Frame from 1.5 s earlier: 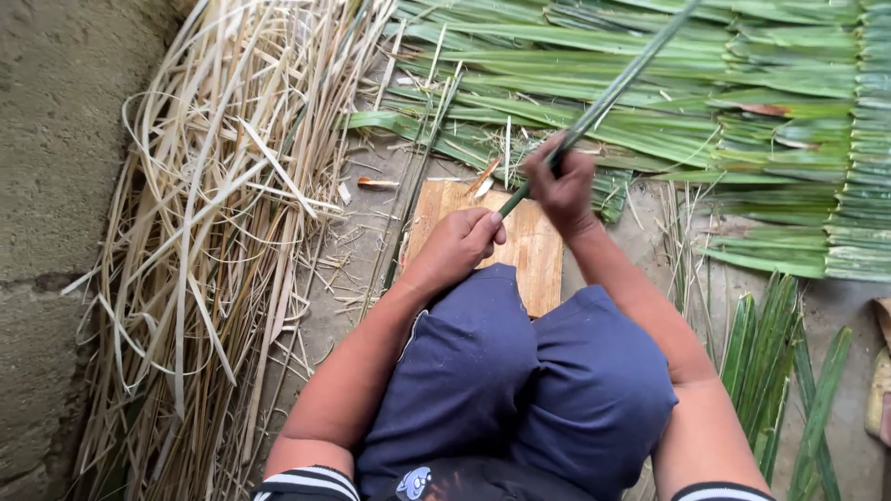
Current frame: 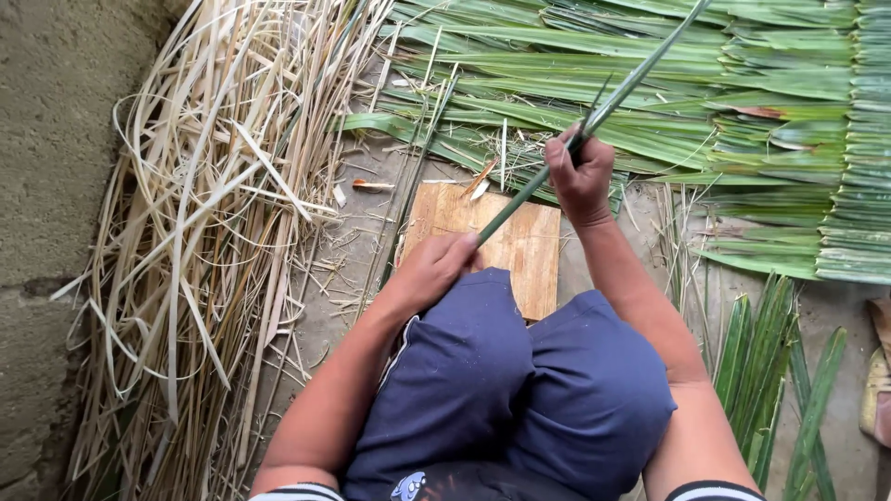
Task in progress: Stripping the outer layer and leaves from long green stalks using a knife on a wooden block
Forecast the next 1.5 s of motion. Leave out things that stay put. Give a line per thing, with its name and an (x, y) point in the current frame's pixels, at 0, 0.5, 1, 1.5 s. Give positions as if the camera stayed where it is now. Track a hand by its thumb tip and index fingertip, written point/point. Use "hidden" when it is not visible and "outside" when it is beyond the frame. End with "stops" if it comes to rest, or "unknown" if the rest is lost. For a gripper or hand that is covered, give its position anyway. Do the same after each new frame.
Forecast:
long green leaf stalk: (593, 122) (587, 114) (571, 120) (562, 131)
small dark knife: (583, 125) (553, 153) (536, 149) (530, 164)
left hand: (477, 236)/(481, 269) (497, 219)/(493, 245) (500, 201)/(501, 224) (546, 151)/(549, 167)
right hand: (548, 140)/(546, 154) (516, 160)/(522, 169) (503, 175)/(511, 190) (522, 178)/(517, 206)

